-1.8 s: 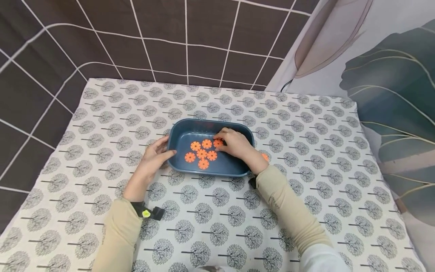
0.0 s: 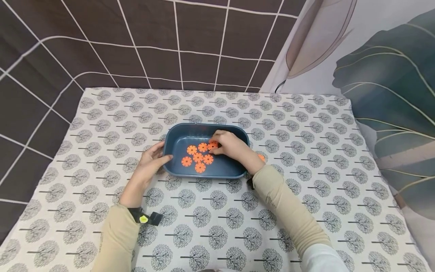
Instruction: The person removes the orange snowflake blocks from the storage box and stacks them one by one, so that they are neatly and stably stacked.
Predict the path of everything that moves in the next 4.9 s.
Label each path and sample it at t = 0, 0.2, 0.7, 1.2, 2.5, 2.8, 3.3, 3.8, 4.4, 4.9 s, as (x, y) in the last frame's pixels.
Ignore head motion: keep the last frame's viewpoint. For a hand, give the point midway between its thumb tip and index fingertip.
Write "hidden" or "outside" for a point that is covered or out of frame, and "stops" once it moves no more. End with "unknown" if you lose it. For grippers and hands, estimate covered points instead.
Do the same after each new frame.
orange snowflake block: (213, 146) (211, 145) (217, 143) (230, 148) (261, 155) (261, 158) stops
right hand: (210, 147) (209, 146) (215, 144) (228, 149) (261, 158) (261, 159) (260, 160) (260, 161) (259, 161) (260, 155)

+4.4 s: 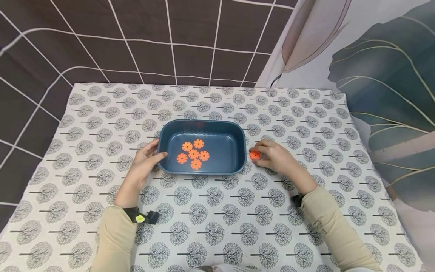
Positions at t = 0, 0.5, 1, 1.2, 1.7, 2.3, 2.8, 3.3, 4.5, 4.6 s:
right hand: (255, 157) (256, 152) (258, 143) (254, 141) (235, 143) (216, 150) (203, 155) stops

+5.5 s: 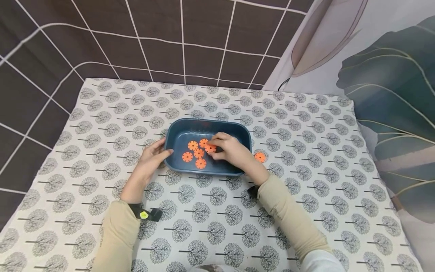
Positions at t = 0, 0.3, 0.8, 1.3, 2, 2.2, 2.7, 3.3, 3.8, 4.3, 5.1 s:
orange snowflake block: (211, 149) (217, 146) (233, 146) (255, 145) (262, 150) (262, 151) (261, 154) stops
right hand: (211, 150) (216, 147) (232, 147) (253, 147) (263, 151) (263, 152) (262, 156) stops

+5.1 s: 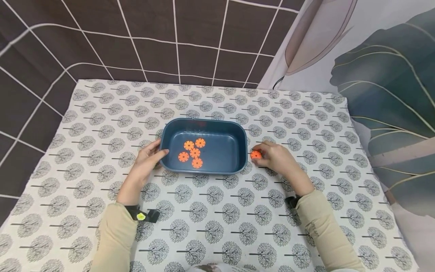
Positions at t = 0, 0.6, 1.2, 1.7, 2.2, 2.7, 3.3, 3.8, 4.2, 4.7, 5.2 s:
right hand: (256, 155) (259, 149) (258, 143) (237, 149) (221, 154) (212, 156) (199, 160) (197, 163) stops

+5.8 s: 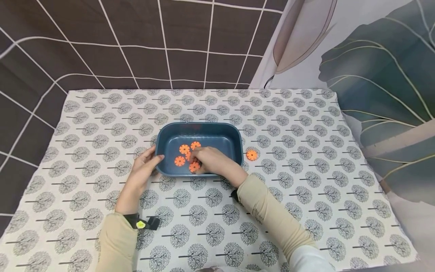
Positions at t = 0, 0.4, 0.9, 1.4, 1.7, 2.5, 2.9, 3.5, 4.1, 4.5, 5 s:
orange snowflake block: (194, 166) (195, 163) (205, 159) (214, 155) (225, 152) (249, 151) (253, 152) stops
right hand: (194, 169) (195, 167) (204, 162) (213, 157) (225, 154) (249, 154) (254, 155) stops

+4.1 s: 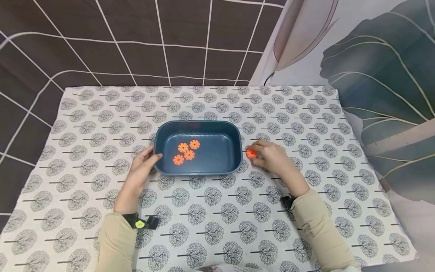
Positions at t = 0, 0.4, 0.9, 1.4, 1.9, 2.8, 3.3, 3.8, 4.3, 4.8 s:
right hand: (252, 155) (251, 154) (252, 154) (252, 150) (248, 140) (218, 136) (204, 138) (196, 143) (193, 146) (192, 146)

